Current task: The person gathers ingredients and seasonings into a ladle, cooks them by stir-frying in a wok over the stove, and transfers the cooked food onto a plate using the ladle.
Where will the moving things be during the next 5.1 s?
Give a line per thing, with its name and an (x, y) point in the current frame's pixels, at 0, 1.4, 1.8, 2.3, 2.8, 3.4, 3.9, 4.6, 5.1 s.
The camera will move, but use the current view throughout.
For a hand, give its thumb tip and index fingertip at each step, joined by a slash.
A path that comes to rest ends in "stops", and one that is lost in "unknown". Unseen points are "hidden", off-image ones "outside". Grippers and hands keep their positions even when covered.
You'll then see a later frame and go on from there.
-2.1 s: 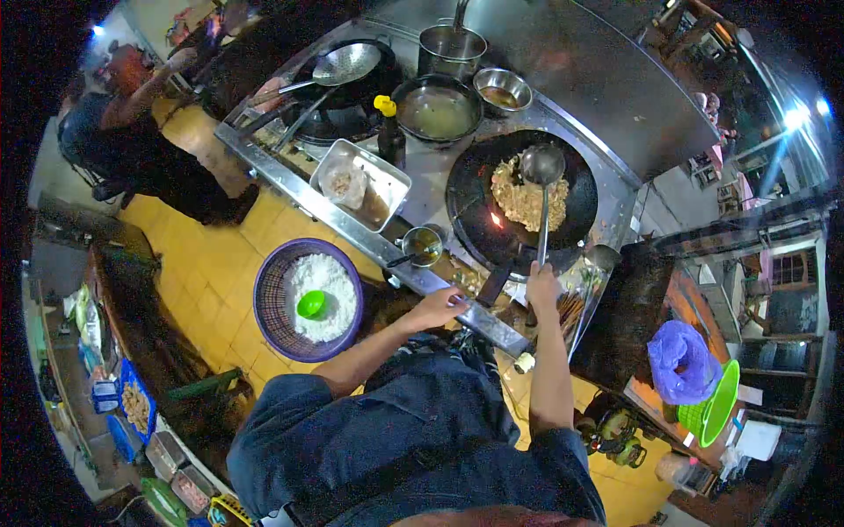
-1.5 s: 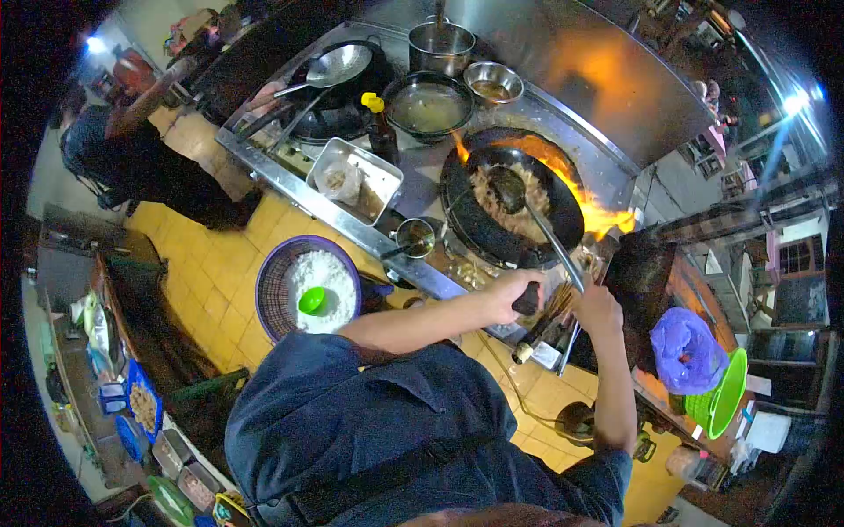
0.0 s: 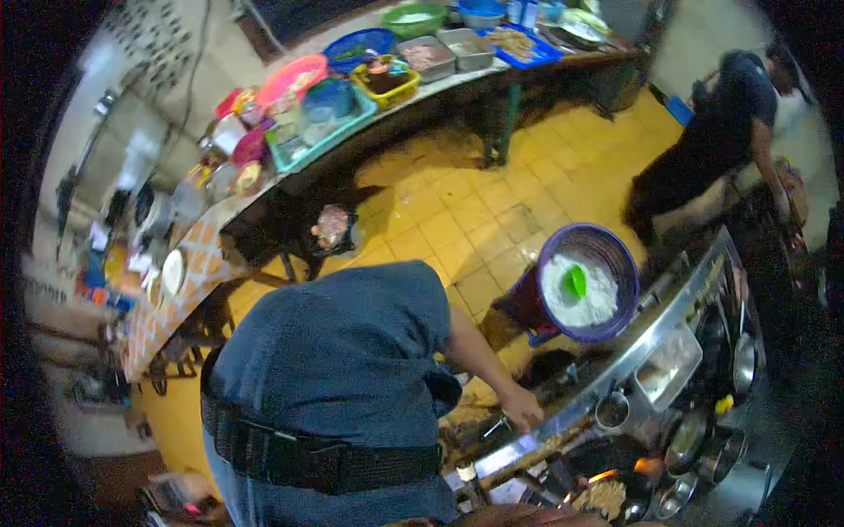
small metal spoon: hidden (313, 119) (317, 121) (328, 114) (351, 102) outside hidden hidden hidden
left hand: (525, 431)/(534, 422) (291, 340)/(293, 343) (294, 268)/(297, 269) (297, 270)/(299, 274) (308, 264)/(312, 270) (425, 257)/(424, 260) (450, 279)/(450, 278) (352, 130)/(347, 131) (435, 110)/(447, 120)
right hand: (489, 414)/(488, 414) (319, 101)/(323, 105) (328, 102)/(330, 107) (336, 100)/(336, 107) (379, 93)/(374, 99) outside (612, 524)/outside (438, 210)/(447, 202) (539, 486)/(535, 485)

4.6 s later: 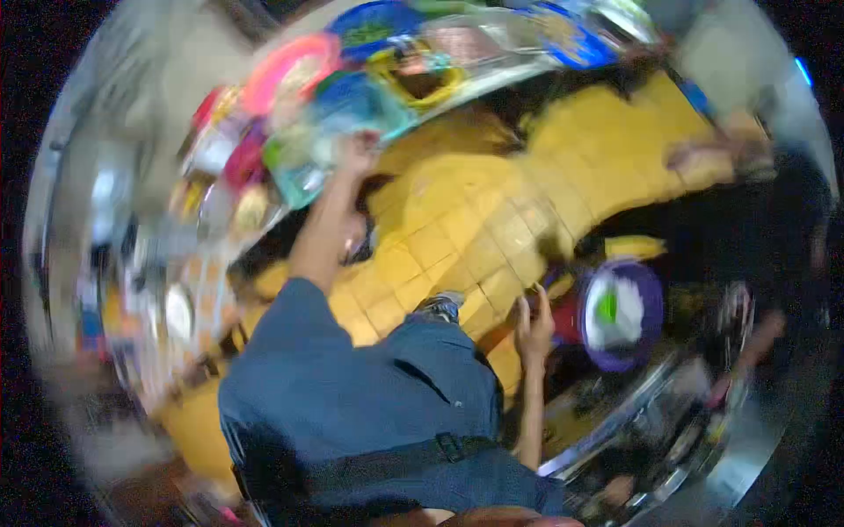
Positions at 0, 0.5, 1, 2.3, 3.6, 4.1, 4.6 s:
long metal ladle: hidden (593, 511) outside outside outside outside (625, 524)
stir-fried rice: (614, 494) (614, 494) (618, 502) (626, 509) (618, 502) stops
left hand: (388, 152)/(380, 151) (511, 151)/(522, 161) (601, 467)/(600, 457) (595, 507)/(594, 503) (602, 498)/(600, 494) (597, 483)/(596, 480) (607, 509)/(604, 507)
right hand: (525, 297)/(532, 284) (575, 493)/(571, 490) outside outside outside outside outside

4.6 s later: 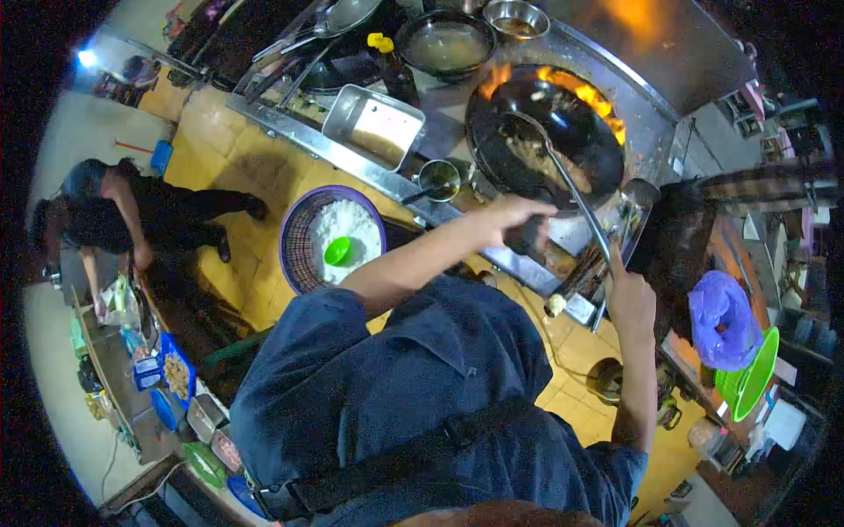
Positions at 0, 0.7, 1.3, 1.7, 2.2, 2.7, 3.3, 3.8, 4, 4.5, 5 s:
black wok: (545, 142) (549, 142) (555, 118) (543, 139) (553, 134) (569, 153) (566, 142) (567, 151) (586, 182) (665, 431) outside
long metal ladle: (567, 182) (614, 189) (568, 157) (565, 186) (573, 203) (589, 200) (617, 197) (616, 237) (628, 363) (631, 505) outside
stir-fried rice: (543, 161) (566, 135) (545, 119) (543, 141) (561, 139) (591, 151) (577, 144) (602, 183) (614, 253) (650, 497) outside
left hand: (552, 206)/(548, 217) (529, 236)/(524, 239) (526, 200)/(522, 205) (552, 209)/(544, 220) (528, 195)/(523, 207) (538, 259)/(530, 269) (529, 220)/(524, 223) (533, 213)/(526, 215) (509, 260)/(497, 264) (562, 474)/(567, 468) (566, 526)/(570, 522)
right hand: (614, 275)/(617, 245) (623, 279)/(635, 249) (556, 230)/(568, 212) (593, 265)/(604, 239) (583, 276)/(598, 251) (591, 281)/(603, 259) (611, 278)/(623, 264) (570, 298)/(587, 286) (561, 415)/(582, 407) (572, 514)/(587, 517) outside

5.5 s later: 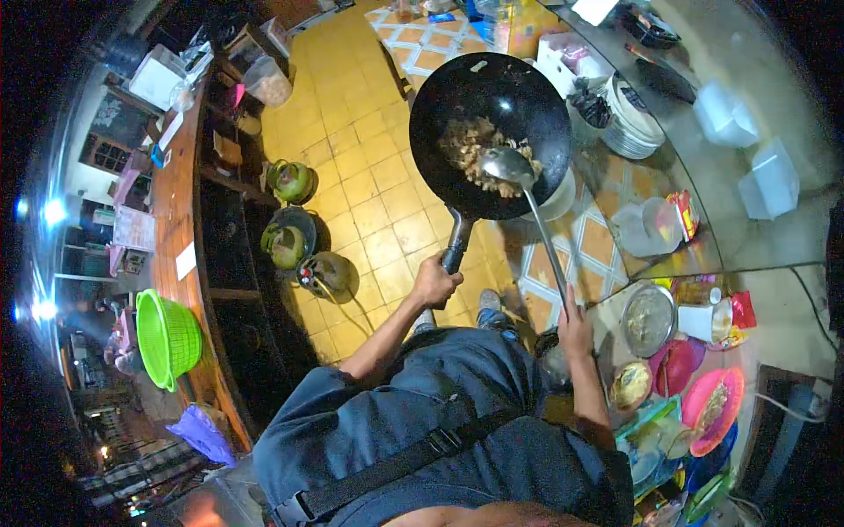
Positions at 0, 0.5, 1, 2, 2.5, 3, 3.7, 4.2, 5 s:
black wok: (489, 134) (517, 123) (527, 124) (522, 121) (514, 110) (501, 102) (478, 105) (410, 143) (384, 199)
long metal ladle: (538, 221) (574, 222) (588, 224) (590, 222) (582, 216) (568, 210) (597, 205) (584, 214) (571, 213)
stir-fried rice: (488, 155) (502, 149) (519, 165) (531, 178) (535, 190) stops
left hand: (460, 274)/(456, 258) (486, 255)/(477, 242) (490, 254)/(480, 241) (496, 251)/(485, 242) (500, 243)/(487, 232) (499, 234)/(486, 224) (484, 230)/(476, 222) (442, 262)/(431, 260) (428, 321)/(418, 321)
right hand: (563, 307)/(570, 281) (599, 296)/(606, 270) (610, 298)/(616, 271) (608, 300)/(614, 273) (604, 290)/(609, 264) (601, 289)/(603, 265) (603, 286)/(614, 266) (593, 293)/(604, 269) (590, 295)/(597, 270)

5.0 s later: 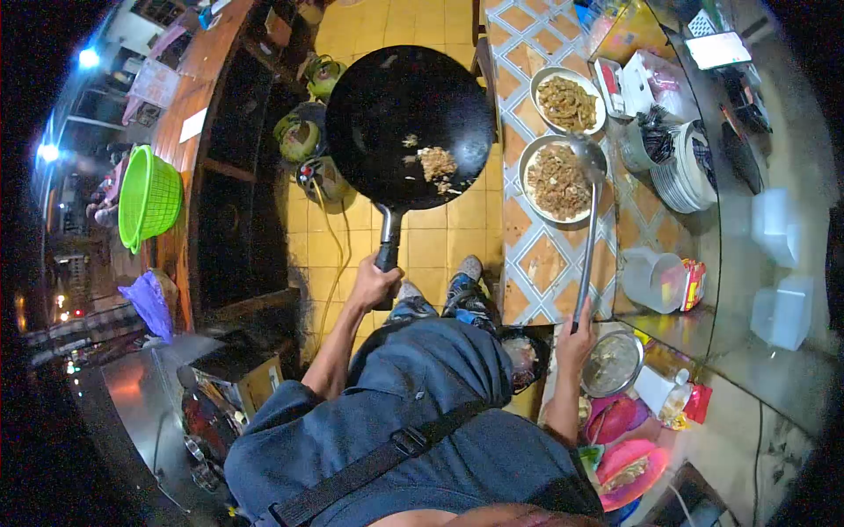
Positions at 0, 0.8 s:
black wok: (409, 128) (533, 109)
left hand: (402, 268)/(393, 264) (481, 249)/(476, 235)

